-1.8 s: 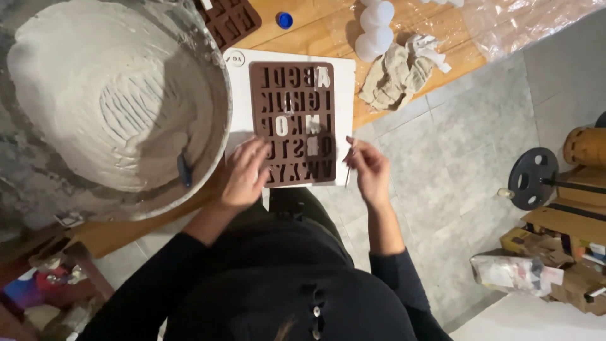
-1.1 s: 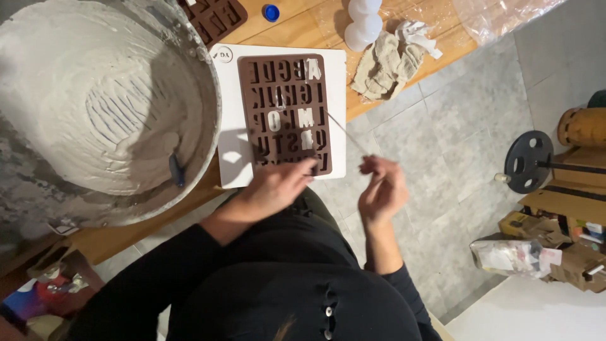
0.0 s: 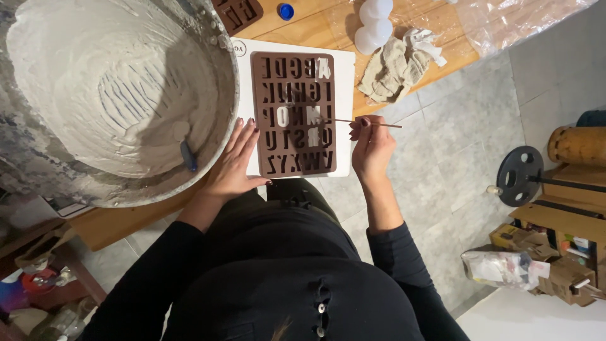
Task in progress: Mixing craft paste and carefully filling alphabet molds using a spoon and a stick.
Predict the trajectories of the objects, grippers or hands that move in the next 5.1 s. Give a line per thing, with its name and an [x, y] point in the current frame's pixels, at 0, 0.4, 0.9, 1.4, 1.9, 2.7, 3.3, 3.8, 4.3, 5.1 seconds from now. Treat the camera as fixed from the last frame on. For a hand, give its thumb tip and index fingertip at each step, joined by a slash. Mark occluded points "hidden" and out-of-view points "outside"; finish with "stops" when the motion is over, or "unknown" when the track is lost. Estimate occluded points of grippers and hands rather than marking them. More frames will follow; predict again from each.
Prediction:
thin wooden stick: [360, 122] [360, 123] [359, 123] [359, 121] [357, 120] [355, 120] [353, 120] [355, 119] [366, 121] [318, 154]
left hand: [268, 184]/[256, 128] [268, 184]/[257, 128] [269, 184]/[258, 128] [268, 184]/[258, 129] [269, 184]/[259, 129] [268, 184]/[259, 129] [268, 184]/[259, 129] [268, 184]/[259, 129] [269, 183]/[259, 129] [317, 150]/[334, 156]
right hand: [367, 117]/[361, 121] [367, 118]/[361, 122] [366, 118]/[360, 121] [366, 118]/[360, 120] [364, 116]/[358, 120] [363, 116]/[357, 119] [362, 117]/[356, 120] [364, 116]/[358, 119] [373, 117]/[367, 119] [330, 177]/[327, 166]

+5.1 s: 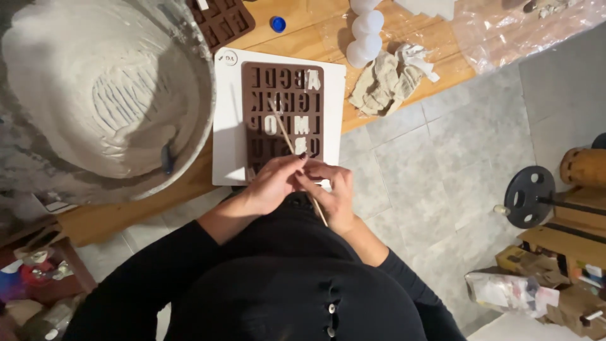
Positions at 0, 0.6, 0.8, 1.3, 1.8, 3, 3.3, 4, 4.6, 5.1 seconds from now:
thin wooden stick: [298, 163] [256, 152] stops
left hand: [299, 159]/[316, 165] [263, 159]/[270, 175] stops
right hand: [310, 187]/[305, 176] [300, 142]/[303, 121] [303, 147]/[305, 131] [306, 153]/[319, 119] [311, 155]/[321, 120] [308, 165]/[314, 142] [305, 165]/[311, 141] [308, 139]/[338, 105] [380, 98]/[403, 88] [382, 111]/[385, 97]

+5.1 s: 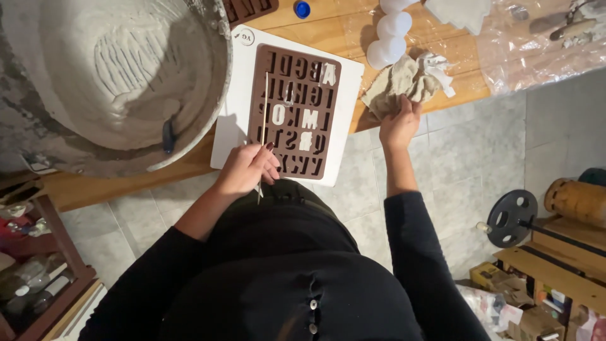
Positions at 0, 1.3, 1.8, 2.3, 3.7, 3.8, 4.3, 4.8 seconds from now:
thin wooden stick: [263, 138] [267, 134] [266, 136] [267, 136] [263, 137] [263, 137] [261, 138] [292, 149]
crumpled beige rag: [401, 86] [399, 84] [399, 84] [399, 84] [399, 84] [399, 84] [400, 83] [380, 70]
left hand: [269, 148]/[274, 164] [268, 146]/[271, 161] [269, 147]/[271, 163] [267, 152]/[272, 163] [267, 148]/[269, 163] [266, 149]/[268, 164] [262, 153]/[266, 165] [287, 156]/[284, 171]
right hand: [396, 112]/[402, 97] [318, 153]/[313, 139] [319, 151]/[314, 135] [320, 150]/[315, 137] [377, 119]/[388, 102] [389, 111]/[402, 90] [399, 94]/[404, 88] [301, 162]/[296, 146]

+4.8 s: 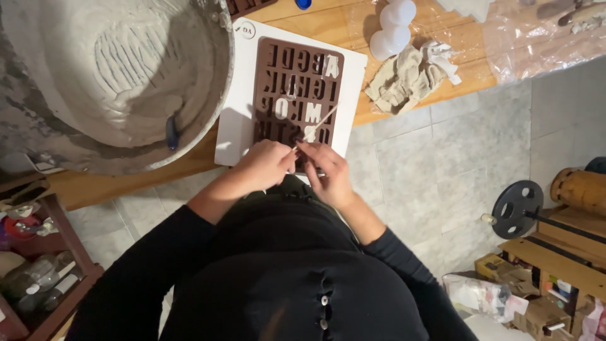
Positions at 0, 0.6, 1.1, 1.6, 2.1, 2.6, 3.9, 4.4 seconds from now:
thin wooden stick: [298, 148] [341, 191] [302, 173] [294, 168] [299, 165] [182, 61] [301, 177] [299, 170]
left hand: [294, 155]/[290, 170] [239, 161]/[243, 151] [215, 160]/[227, 143] [216, 159]/[227, 146] [214, 159]/[225, 145] [206, 161]/[217, 146] [205, 165]/[216, 146] [206, 167]/[218, 149]
right hand: [308, 160]/[302, 145] [352, 160]/[353, 155] [300, 174]/[299, 171] [294, 170]/[294, 165] [299, 170]/[300, 164] [211, 92]/[198, 74] [301, 176]/[300, 170] [298, 170]/[298, 163]

